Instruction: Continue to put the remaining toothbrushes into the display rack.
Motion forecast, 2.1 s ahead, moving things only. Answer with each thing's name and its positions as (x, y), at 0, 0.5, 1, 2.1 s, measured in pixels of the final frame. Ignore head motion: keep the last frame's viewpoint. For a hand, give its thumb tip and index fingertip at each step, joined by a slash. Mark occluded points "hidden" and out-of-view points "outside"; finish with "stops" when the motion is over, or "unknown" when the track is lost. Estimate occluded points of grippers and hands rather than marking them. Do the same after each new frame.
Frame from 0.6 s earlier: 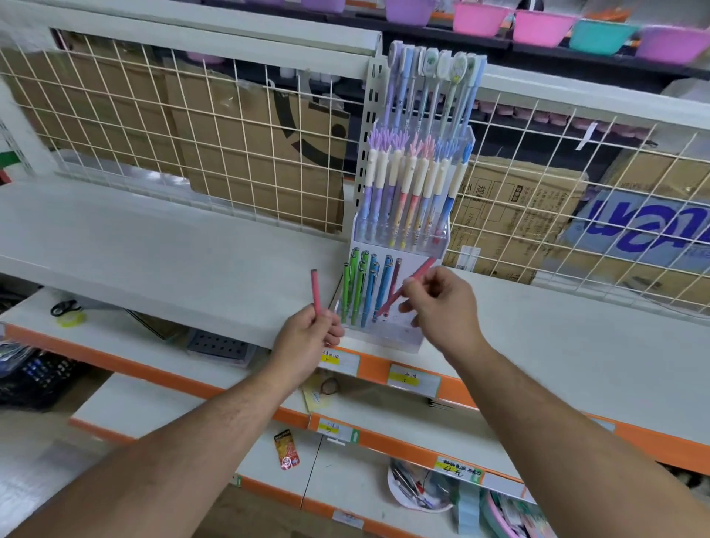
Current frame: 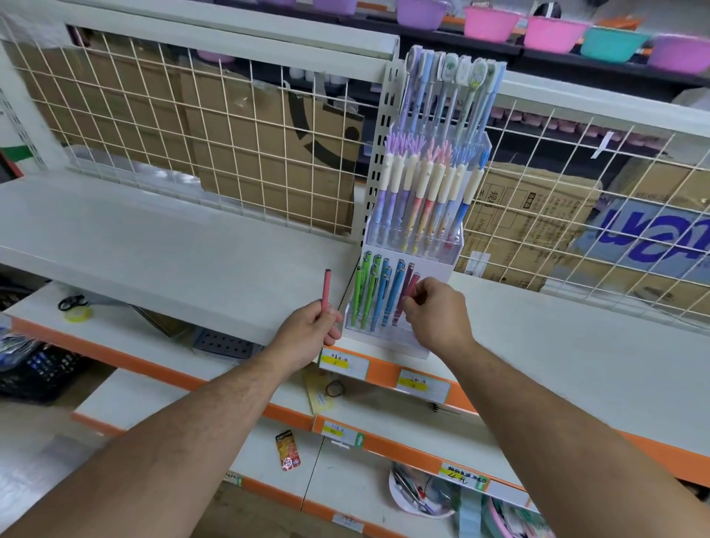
red pen-like toothbrush: (325, 296) (337, 304) (400, 311) (402, 305)
left hand: (328, 307)/(340, 320) (340, 316)/(352, 328) (367, 341)/(368, 332) (345, 339)/(333, 329)
right hand: (409, 296)/(411, 302) (405, 299)/(408, 307) (401, 309)/(403, 314) (403, 302)/(405, 310)

